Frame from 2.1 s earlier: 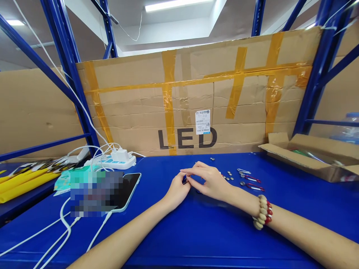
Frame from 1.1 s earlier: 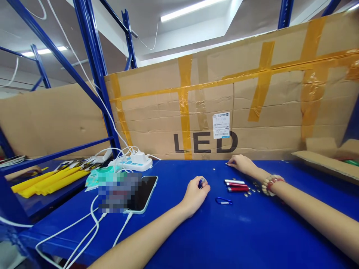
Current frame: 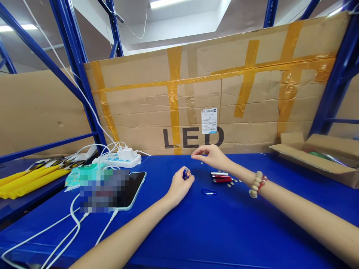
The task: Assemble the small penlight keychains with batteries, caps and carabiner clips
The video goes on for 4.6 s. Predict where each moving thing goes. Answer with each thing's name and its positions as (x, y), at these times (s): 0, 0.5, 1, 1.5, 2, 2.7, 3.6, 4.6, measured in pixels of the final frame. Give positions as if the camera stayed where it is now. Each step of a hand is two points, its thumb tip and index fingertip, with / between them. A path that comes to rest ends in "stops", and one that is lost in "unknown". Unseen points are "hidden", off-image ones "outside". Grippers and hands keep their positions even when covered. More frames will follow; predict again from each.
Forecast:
silver button battery: (192, 157) (187, 172) hidden hidden hidden hidden hidden hidden
silver button battery: (201, 163) (202, 165) (203, 167) (204, 168) (200, 176) (189, 171) hidden hidden
silver button battery: hidden (222, 160) (222, 160) (222, 160) (222, 160) (222, 160) (222, 160) (214, 159)
right hand: (193, 157)/(192, 158) (187, 170)/(188, 174) (201, 169)/(199, 163) (205, 171)/(204, 171) (203, 181)/(198, 177) (193, 173)/(191, 174) (224, 160)/(221, 159) (214, 160)/(215, 160)

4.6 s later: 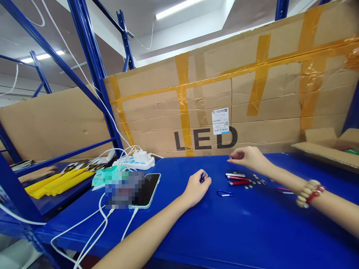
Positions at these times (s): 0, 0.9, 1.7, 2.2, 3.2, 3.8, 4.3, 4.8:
blue penlight: (203, 178) (220, 170) (226, 176) (223, 172) (210, 169) (210, 170) (213, 171) (219, 169)
blue carabiner clip with cap: (225, 194) (225, 194) (225, 194) (225, 194) (223, 182) (221, 178) (223, 176) (225, 167)
silver button battery: (228, 160) (227, 162) (230, 173) (227, 170) hidden hidden hidden hidden
left hand: (210, 179)/(207, 182) (223, 171)/(226, 173) (227, 178)/(229, 176) (225, 175)/(229, 170) (220, 171)/(214, 172) (219, 170)/(214, 173) (221, 170)/(217, 175) (224, 172)/(225, 176)
right hand: (228, 161)/(229, 161) (227, 163)/(224, 163) (229, 176)/(231, 178) (227, 172)/(231, 177) (230, 183)/(227, 184) (223, 180)/(219, 180) (223, 177)/(224, 183) (227, 170)/(219, 166)

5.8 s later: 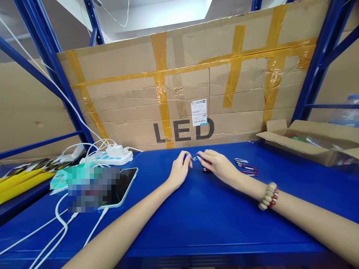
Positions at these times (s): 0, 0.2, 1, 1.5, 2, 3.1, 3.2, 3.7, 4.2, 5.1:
blue penlight: (186, 158) (186, 158) (187, 160) (189, 162) (183, 160) (196, 160) (196, 160) (199, 162) stops
blue carabiner clip with cap: (196, 157) (197, 156) (197, 156) (196, 157) (197, 173) stops
right hand: (200, 160)/(195, 157) (200, 159)/(195, 157) (199, 160)/(195, 159) (199, 158)/(196, 162) (197, 165)/(194, 161) (203, 153)/(201, 154) (203, 153)/(202, 153) (203, 160)/(204, 162) (201, 164)/(204, 167) (201, 164)/(205, 167)

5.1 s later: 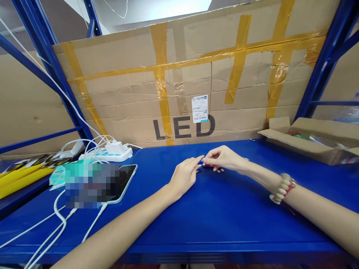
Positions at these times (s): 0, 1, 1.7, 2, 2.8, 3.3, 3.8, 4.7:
blue penlight: (200, 162) (199, 164) (200, 162) (197, 161) (187, 159) (186, 160) (188, 161) (195, 157)
blue carabiner clip with cap: (197, 171) (197, 171) (197, 171) (197, 171) (196, 166) (196, 165) (197, 166) (199, 153)
left hand: (199, 165)/(206, 158) (202, 165)/(205, 167) (201, 165)/(204, 161) (199, 160)/(202, 158) (193, 159)/(190, 161) (194, 157)/(190, 163) (195, 157)/(190, 163) (199, 158)/(199, 167)
right hand: (201, 161)/(205, 165) (207, 159)/(206, 163) (202, 162)/(204, 165) (202, 155)/(204, 158) (198, 168)/(196, 168) (197, 168)/(196, 168) (197, 168)/(200, 172) (201, 156)/(195, 153)

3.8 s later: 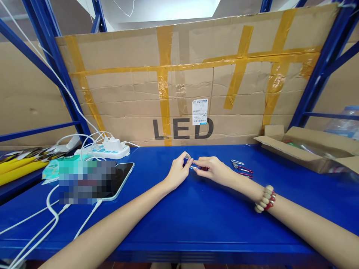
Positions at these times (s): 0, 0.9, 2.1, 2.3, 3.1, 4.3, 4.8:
blue penlight: (186, 161) (193, 158) (177, 162) (175, 162) (168, 164) stops
blue carabiner clip with cap: (194, 167) (197, 154) (186, 163) (182, 162) hidden hidden hidden
silver penlight: hidden hidden (206, 161) (207, 162) (199, 158) (193, 162) (191, 161)
left hand: (192, 158)/(188, 164) (196, 159)/(196, 168) (181, 163)/(182, 163) (176, 161)/(177, 160) (195, 163)/(197, 154) (197, 164)/(194, 167) (194, 162)/(194, 166)
right hand: (194, 169)/(197, 174) (198, 158)/(193, 154) (209, 155)/(207, 154) (210, 160)/(211, 162) (200, 158)/(198, 158) (205, 156)/(204, 158) (195, 160)/(192, 160)

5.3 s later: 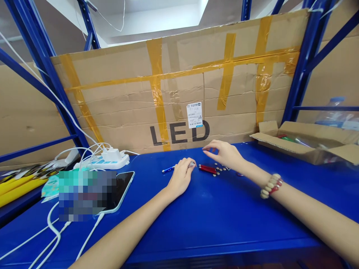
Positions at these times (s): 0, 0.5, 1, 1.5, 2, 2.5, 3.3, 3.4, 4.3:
silver penlight: (191, 164) (182, 167) (184, 164) (185, 162) (190, 162) stops
left hand: (193, 164)/(197, 168) (190, 166)/(195, 171) (190, 162)/(194, 162) (191, 161)/(193, 161) (195, 162)/(197, 165) stops
right hand: (205, 153)/(204, 153) (213, 165)/(216, 165) (214, 166)/(213, 166) (214, 165)/(215, 167) (201, 151)/(199, 151) (193, 163)/(192, 163) (221, 164)/(220, 162) (220, 164)/(220, 162) (195, 159)/(194, 160)

